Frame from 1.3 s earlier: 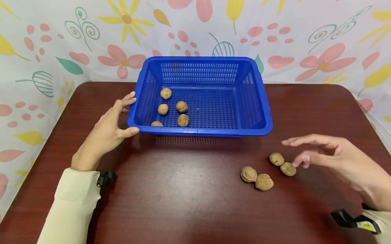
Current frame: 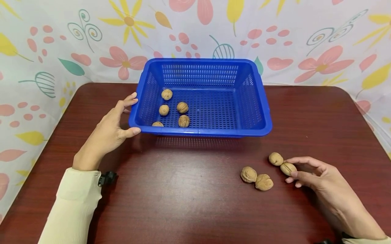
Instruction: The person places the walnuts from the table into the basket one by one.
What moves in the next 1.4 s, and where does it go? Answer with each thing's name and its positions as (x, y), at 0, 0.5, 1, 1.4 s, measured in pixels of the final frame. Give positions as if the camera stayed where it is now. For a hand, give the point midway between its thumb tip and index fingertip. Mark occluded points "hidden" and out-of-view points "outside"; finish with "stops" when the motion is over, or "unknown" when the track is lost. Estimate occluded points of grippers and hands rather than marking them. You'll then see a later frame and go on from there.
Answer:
pale oval walnut: (288, 169) (300, 147) (274, 96) (218, 65)
right hand: (295, 168) (309, 145) (282, 93) (225, 61)

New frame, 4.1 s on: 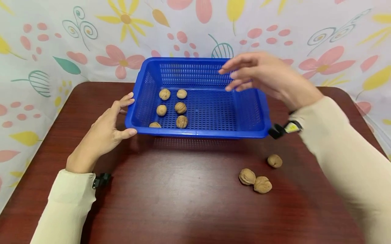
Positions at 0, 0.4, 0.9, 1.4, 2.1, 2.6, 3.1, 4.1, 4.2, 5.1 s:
small round walnut: (274, 161) (274, 161) (274, 161) (275, 161) (282, 152) (270, 94) (200, 74) (197, 116) (197, 117) (198, 121)
right hand: (233, 72) (291, 125) (286, 156) (281, 159) (289, 151) (278, 92) (207, 73) (201, 114) (201, 116) (202, 118)

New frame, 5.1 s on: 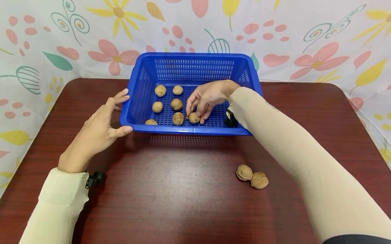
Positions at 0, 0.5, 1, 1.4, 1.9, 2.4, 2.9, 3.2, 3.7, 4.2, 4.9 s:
large tan walnut: (259, 180) (259, 180) (259, 180) (259, 180) (259, 180) (260, 179) (263, 165) (272, 148) (284, 102) (242, 66) (191, 72)
right hand: (198, 115) (198, 111) (216, 93) (275, 135) (277, 169) (266, 176) (270, 164) (280, 147) (293, 100) (250, 63) (198, 69)

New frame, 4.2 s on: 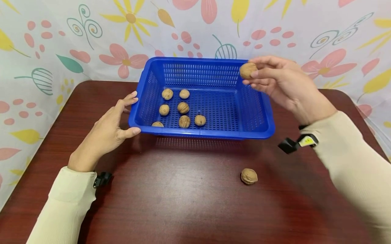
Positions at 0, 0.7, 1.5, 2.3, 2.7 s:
large tan walnut: (248, 71) (198, 76) (200, 104) (199, 107) (200, 107)
right hand: (257, 68) (205, 73) (206, 101) (206, 102) (209, 96)

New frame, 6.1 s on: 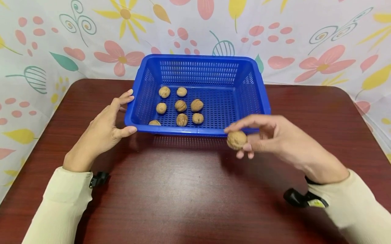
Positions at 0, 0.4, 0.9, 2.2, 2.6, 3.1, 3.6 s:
large ridged walnut: (236, 140) (213, 79) (197, 74) (198, 91) stops
right hand: (241, 138) (220, 79) (202, 72) (205, 88) stops

